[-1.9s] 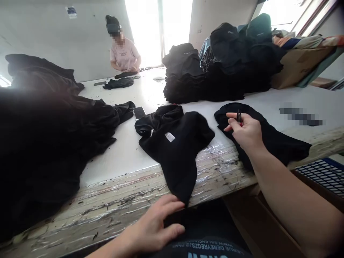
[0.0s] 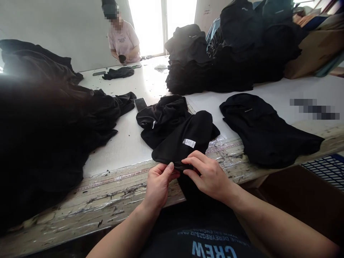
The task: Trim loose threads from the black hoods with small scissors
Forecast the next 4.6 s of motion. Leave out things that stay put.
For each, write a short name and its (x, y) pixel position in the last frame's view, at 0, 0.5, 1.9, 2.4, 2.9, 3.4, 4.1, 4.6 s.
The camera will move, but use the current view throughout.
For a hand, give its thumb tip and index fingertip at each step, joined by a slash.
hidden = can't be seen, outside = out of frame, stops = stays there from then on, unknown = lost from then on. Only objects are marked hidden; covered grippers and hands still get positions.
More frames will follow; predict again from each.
black fabric hood: (187, 147) (186, 147) (196, 156) (197, 155) (196, 155) (194, 158) (192, 155) (192, 152)
small black thread snips: (185, 167) (186, 167) (200, 157) (196, 169) (207, 161) (245, 158) (194, 162) (189, 168)
left hand: (176, 163)/(178, 165) (175, 163)/(177, 166) (185, 168)/(186, 172) (186, 172)/(187, 173) (181, 170)/(183, 171) (178, 170)/(177, 171) stops
right hand: (187, 168)/(182, 164) (189, 167)/(184, 164) (197, 161)/(194, 150) (196, 170)/(191, 167) (195, 166)/(193, 154) (214, 154)/(223, 176) (193, 165)/(190, 160) (190, 169)/(186, 166)

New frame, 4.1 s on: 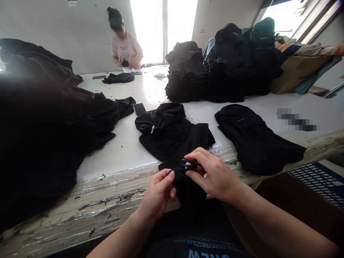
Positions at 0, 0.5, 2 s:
small black thread snips: (192, 166) (187, 172) (189, 173)
right hand: (192, 169)/(188, 165) (189, 174)/(185, 170) (189, 176)/(184, 173)

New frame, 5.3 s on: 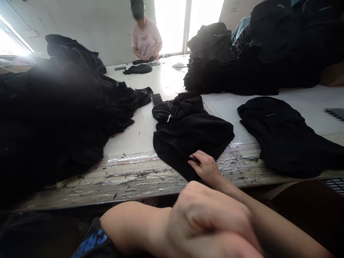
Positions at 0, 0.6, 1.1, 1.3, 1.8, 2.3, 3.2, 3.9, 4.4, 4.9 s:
black fabric hood: (192, 141) (194, 143) (196, 140) (196, 140) (196, 140) (195, 142) (199, 140) (220, 168) (183, 124) (224, 168)
small black thread snips: (195, 160) (202, 183) (196, 165) (195, 165) (202, 167) (200, 168) (205, 163) (266, 156) (328, 148) outside
left hand: (248, 241)/outside (181, 154)/(178, 159) (189, 162)/(186, 159) (190, 163)/(187, 161) (191, 165)/(188, 164) (181, 156)/(180, 160) (185, 154)/(184, 155) unknown
right hand: (191, 160)/(190, 162) (198, 186)/(194, 176) (195, 167)/(192, 163) (195, 167)/(192, 164) (196, 165)/(194, 166) (195, 168)/(194, 168) (199, 163)/(196, 164) (208, 193)/(202, 185) (307, 139)/(298, 141) (315, 140)/(307, 142)

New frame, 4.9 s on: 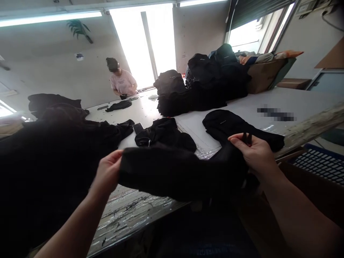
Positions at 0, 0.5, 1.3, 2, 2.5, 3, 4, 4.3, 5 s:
black fabric hood: (183, 173) (183, 176) (177, 169) (182, 169) (188, 166) (171, 131) (179, 174) (181, 174) (178, 178)
small black thread snips: (247, 140) (242, 128) (201, 168) hidden hidden hidden (203, 141) (204, 141) (177, 159)
left hand: (110, 145)/(108, 148) (99, 160)/(99, 158) (156, 168)/(158, 165) (148, 174)/(148, 165) (136, 170)/(135, 174) (135, 156)/(129, 156) (161, 143)/(164, 152) (161, 144)/(163, 152) (167, 151)/(166, 154)
right hand: (231, 139)/(231, 140) (224, 127)/(222, 129) (204, 166)/(195, 168) (218, 156)/(211, 153) unknown

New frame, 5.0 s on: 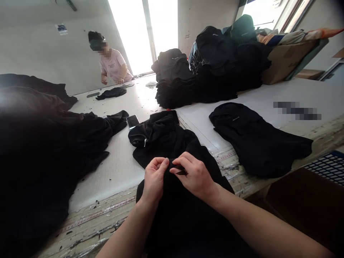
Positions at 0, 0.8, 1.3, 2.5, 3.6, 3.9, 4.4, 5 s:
black fabric hood: (183, 201) (181, 201) (182, 202) (178, 187) (183, 180) (189, 192) (192, 215) (182, 206)
small black thread snips: (182, 172) (187, 167) (191, 169) (226, 213) (211, 149) (227, 154) (210, 163) (192, 171)
left hand: (168, 159)/(166, 161) (162, 160)/(163, 164) (163, 162)/(164, 164) (172, 168)/(173, 157) (200, 144)/(197, 138) (197, 162)/(196, 149) (185, 172)/(187, 169) (177, 170)/(180, 166)
right hand: (175, 167)/(175, 166) (180, 172)/(178, 166) (181, 170)/(181, 170) (229, 215)/(221, 203) (208, 152)/(206, 148) (213, 159)/(212, 156) (206, 167)/(203, 157) (194, 171)/(189, 165)

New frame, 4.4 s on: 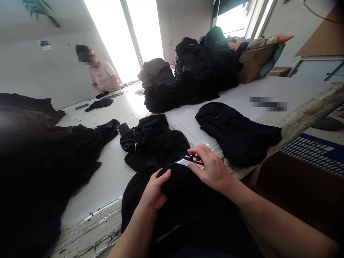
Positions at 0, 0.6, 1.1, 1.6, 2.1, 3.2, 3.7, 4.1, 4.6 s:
black fabric hood: (180, 208) (171, 202) (172, 202) (171, 203) (170, 203) (169, 203) (169, 204) (171, 205) (172, 208)
small black thread snips: (193, 159) (178, 168) (177, 168) (177, 167) (174, 168) (183, 154) (207, 151) (197, 157) (196, 168)
left hand: (172, 170)/(174, 167) (166, 169)/(168, 166) (165, 171)/(168, 166) (166, 170)/(169, 167) (166, 171)/(170, 168) (164, 170)/(172, 170) stops
right hand: (190, 163)/(187, 154) (180, 168)/(175, 164) (181, 167)/(174, 165) (182, 167)/(175, 166) (181, 167)/(172, 164) (179, 160)/(174, 154) (187, 152)/(188, 162) (185, 159)/(185, 164) (183, 170)/(181, 168)

